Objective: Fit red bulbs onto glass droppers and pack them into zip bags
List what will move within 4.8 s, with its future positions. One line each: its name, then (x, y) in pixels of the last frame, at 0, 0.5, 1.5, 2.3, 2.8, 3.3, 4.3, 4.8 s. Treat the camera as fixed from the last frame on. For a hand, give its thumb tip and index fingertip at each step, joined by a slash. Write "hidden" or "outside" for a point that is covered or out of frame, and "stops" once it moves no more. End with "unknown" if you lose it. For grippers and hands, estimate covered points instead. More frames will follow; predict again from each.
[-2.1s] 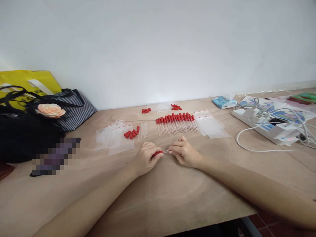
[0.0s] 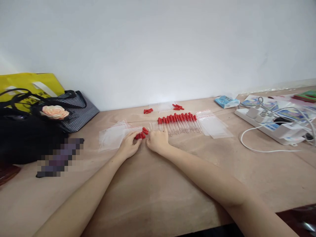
red rubber bulb: hidden (134, 135) (149, 139) (158, 145) (158, 148) (161, 152) (194, 118) hidden
clear glass dropper tube: hidden hidden (170, 144) (169, 144) (167, 147) (168, 152) hidden hidden
left hand: (141, 138)/(143, 133) (139, 135)/(139, 134) (149, 142)/(153, 137) (159, 147)/(162, 146) (160, 148)/(162, 149) (163, 153)/(164, 155) (154, 146)/(155, 140) (150, 143)/(150, 144)
right hand: (148, 139)/(151, 138) (156, 140)/(156, 135) (177, 144)/(179, 146) (177, 145)/(173, 146) (173, 148)/(171, 150) (173, 151)/(171, 154) (190, 124)/(188, 126) (185, 120)/(186, 121)

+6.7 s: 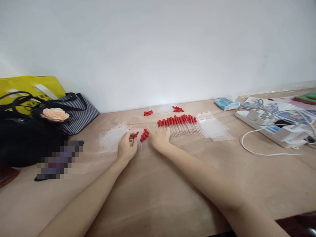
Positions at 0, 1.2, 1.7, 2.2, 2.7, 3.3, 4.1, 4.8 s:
red rubber bulb: (135, 135) (157, 149) (156, 148) (163, 154) (158, 149) (159, 154) (159, 155) (176, 119)
clear glass dropper tube: hidden (169, 146) (167, 147) (169, 155) (168, 147) (168, 152) (166, 153) (177, 126)
left hand: (135, 139)/(136, 135) (159, 151)/(160, 148) (159, 150)/(161, 148) (165, 155)/(166, 154) (161, 150)/(162, 149) (162, 154)/(162, 155) (163, 155)/(163, 156) (146, 147)/(143, 137)
right hand: (155, 136)/(154, 139) (175, 145)/(177, 147) (173, 149)/(172, 151) (170, 157)/(171, 159) (175, 147)/(173, 149) (174, 151)/(173, 153) (169, 152)/(168, 157) (177, 124)/(177, 123)

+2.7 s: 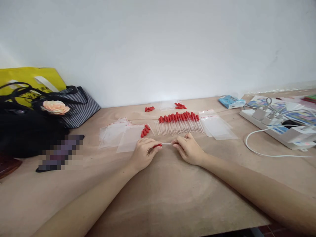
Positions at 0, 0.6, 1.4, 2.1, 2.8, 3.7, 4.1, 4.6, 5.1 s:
red rubber bulb: (157, 145) (158, 150) (159, 151) (177, 116) hidden hidden hidden hidden hidden
clear glass dropper tube: (168, 144) (168, 149) (166, 150) (179, 124) hidden hidden hidden hidden hidden
red rubber bulb: (143, 135) (143, 135) (143, 135) (143, 135) hidden (140, 134) (151, 144) (154, 143) (158, 144)
left hand: (161, 147)/(162, 146) (162, 151)/(162, 152) (163, 151)/(162, 153) (146, 143)/(144, 133) (148, 143)/(146, 137) (141, 136)/(143, 131) (154, 147)/(156, 143) (155, 145)/(157, 144) (159, 146)/(162, 145)
right hand: (175, 145)/(173, 146) (174, 149)/(173, 150) (169, 150)/(168, 154) (179, 121)/(178, 120) (159, 127)/(161, 128) (180, 145)/(182, 146) (177, 146)/(180, 139) (177, 141)/(178, 142) (173, 146)/(171, 146)

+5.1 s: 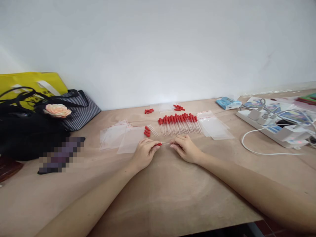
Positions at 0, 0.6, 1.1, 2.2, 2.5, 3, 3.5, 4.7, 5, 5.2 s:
red rubber bulb: (158, 144) (157, 150) (158, 153) (162, 123) (166, 119) hidden hidden hidden hidden hidden
clear glass dropper tube: (167, 143) (166, 150) (167, 151) (170, 130) (167, 126) hidden hidden hidden hidden hidden
clear glass dropper tube: hidden hidden hidden hidden hidden hidden hidden (160, 138) (165, 140) (173, 138)
left hand: (159, 146)/(162, 145) (161, 150)/(161, 152) (163, 153)/(162, 154) (149, 141)/(144, 132) (148, 142)/(145, 134) (149, 139)/(149, 132) (151, 141)/(152, 135) (149, 139)/(147, 140) (146, 139)/(144, 136) (150, 140)/(150, 134)
right hand: (172, 146)/(170, 147) (170, 151)/(170, 153) (169, 152)/(169, 155) (171, 133)/(172, 138) (167, 124)/(168, 129) (155, 131)/(158, 133) (154, 134)/(158, 134) (159, 142)/(166, 144) (169, 142)/(172, 144) (178, 140)/(178, 141)

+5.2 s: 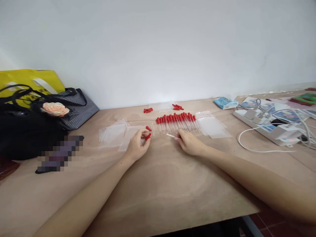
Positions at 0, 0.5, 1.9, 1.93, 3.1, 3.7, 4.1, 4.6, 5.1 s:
red rubber bulb: (148, 137) (158, 146) (160, 151) (160, 151) (157, 122) hidden hidden hidden hidden
clear glass dropper tube: (172, 136) (171, 143) (167, 151) (167, 151) hidden hidden hidden hidden hidden
red rubber bulb: (148, 136) (148, 136) (148, 136) (148, 136) (147, 138) (143, 137) (146, 137) (156, 145) (157, 143)
clear glass dropper tube: hidden hidden hidden hidden hidden hidden (162, 137) (169, 143) (167, 143)
left hand: (149, 139)/(149, 133) (161, 147)/(163, 144) (163, 152)/(164, 153) (164, 152)/(164, 153) (149, 139)/(149, 137) (145, 139)/(146, 137) (147, 138)/(149, 135) (159, 146)/(159, 146) (159, 146)/(160, 145)
right hand: (176, 138)/(177, 140) (177, 144)/(173, 144) (170, 150)/(168, 152) (170, 150)/(168, 152) (154, 128)/(155, 130) (152, 134)/(152, 135) (169, 139)/(171, 139) (174, 143)/(177, 143) (172, 143)/(173, 145)

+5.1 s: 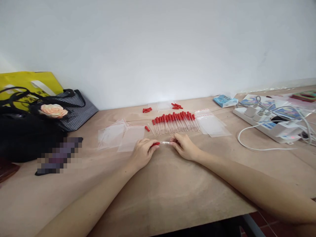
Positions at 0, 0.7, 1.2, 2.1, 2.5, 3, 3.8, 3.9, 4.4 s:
red rubber bulb: (156, 144) (157, 147) (158, 151) (158, 122) (155, 121) hidden hidden hidden hidden
clear glass dropper tube: (166, 143) (166, 146) (166, 149) (165, 129) hidden hidden hidden hidden hidden
red rubber bulb: (147, 128) (147, 128) (147, 128) (147, 128) (147, 128) (147, 128) (148, 130) (147, 128) (155, 142)
clear glass dropper tube: (152, 131) (152, 131) (152, 131) (152, 131) hidden hidden (165, 147) (164, 148) (172, 137)
left hand: (158, 146)/(159, 145) (160, 148)/(160, 150) (163, 151)/(162, 153) (146, 141)/(144, 134) (147, 141)/(144, 136) (147, 142)/(144, 136) (149, 125)/(146, 125) (150, 126)/(147, 126) (156, 144)/(158, 139)
right hand: (171, 143)/(172, 145) (171, 147)/(171, 149) (170, 149)/(168, 152) (167, 132)/(165, 132) (156, 126)/(158, 126) (151, 130)/(155, 132) (167, 153)/(172, 149) (167, 152)/(171, 150) (177, 139)/(178, 139)

